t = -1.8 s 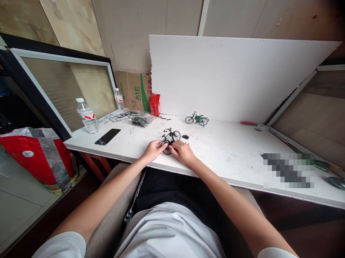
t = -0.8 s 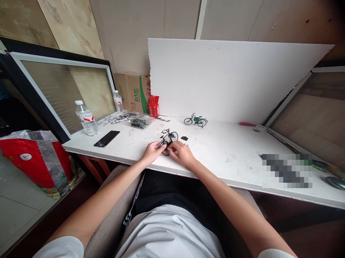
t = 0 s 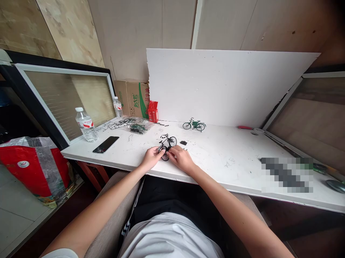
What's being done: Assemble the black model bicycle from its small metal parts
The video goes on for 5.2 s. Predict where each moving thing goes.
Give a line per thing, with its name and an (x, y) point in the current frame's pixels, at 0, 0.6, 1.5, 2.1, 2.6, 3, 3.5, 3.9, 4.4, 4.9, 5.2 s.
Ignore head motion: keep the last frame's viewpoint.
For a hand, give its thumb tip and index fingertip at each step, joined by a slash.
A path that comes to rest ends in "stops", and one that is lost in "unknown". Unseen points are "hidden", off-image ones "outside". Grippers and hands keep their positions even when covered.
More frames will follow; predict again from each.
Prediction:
black model bicycle: (167, 145) (167, 146) (169, 147) (168, 149) (168, 147) (167, 145) (167, 146) (167, 147) (168, 144) (172, 146) (174, 145)
left hand: (166, 150)/(165, 151) (167, 149)/(163, 153) (167, 153)/(160, 159) (164, 154)/(161, 156) (164, 153)/(162, 156) (165, 151)/(162, 155) (165, 153)/(162, 156) (164, 153)/(162, 156) (167, 148)/(165, 151) (170, 152)/(168, 153) (174, 159)/(172, 152)
right hand: (168, 153)/(170, 156) (170, 150)/(173, 155) (174, 155)/(173, 155) (176, 155)/(174, 154) (179, 150)/(177, 151) (200, 159)/(200, 158) (221, 170)/(221, 167) (216, 169)/(217, 165) (175, 155)/(175, 151) (175, 154)/(174, 154) (177, 152)/(177, 152)

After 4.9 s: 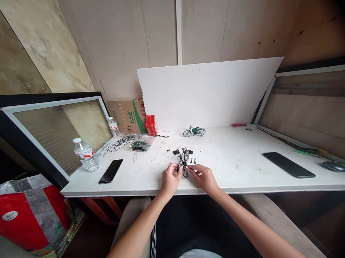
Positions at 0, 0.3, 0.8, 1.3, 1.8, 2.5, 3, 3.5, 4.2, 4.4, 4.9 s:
left hand: (182, 168)/(181, 169) (187, 174)/(183, 166) (189, 175)/(183, 164) (186, 173)/(182, 163) (184, 173)/(183, 164) (186, 171)/(182, 165) stops
right hand: (189, 169)/(186, 169) (190, 167)/(188, 166) (191, 166)/(190, 170) (190, 165)/(192, 174) (189, 166)/(192, 173) (188, 169)/(187, 169) (189, 168)/(192, 177) (196, 162)/(193, 166) (203, 164)/(203, 167) (192, 170)/(192, 170) (191, 169)/(189, 171)

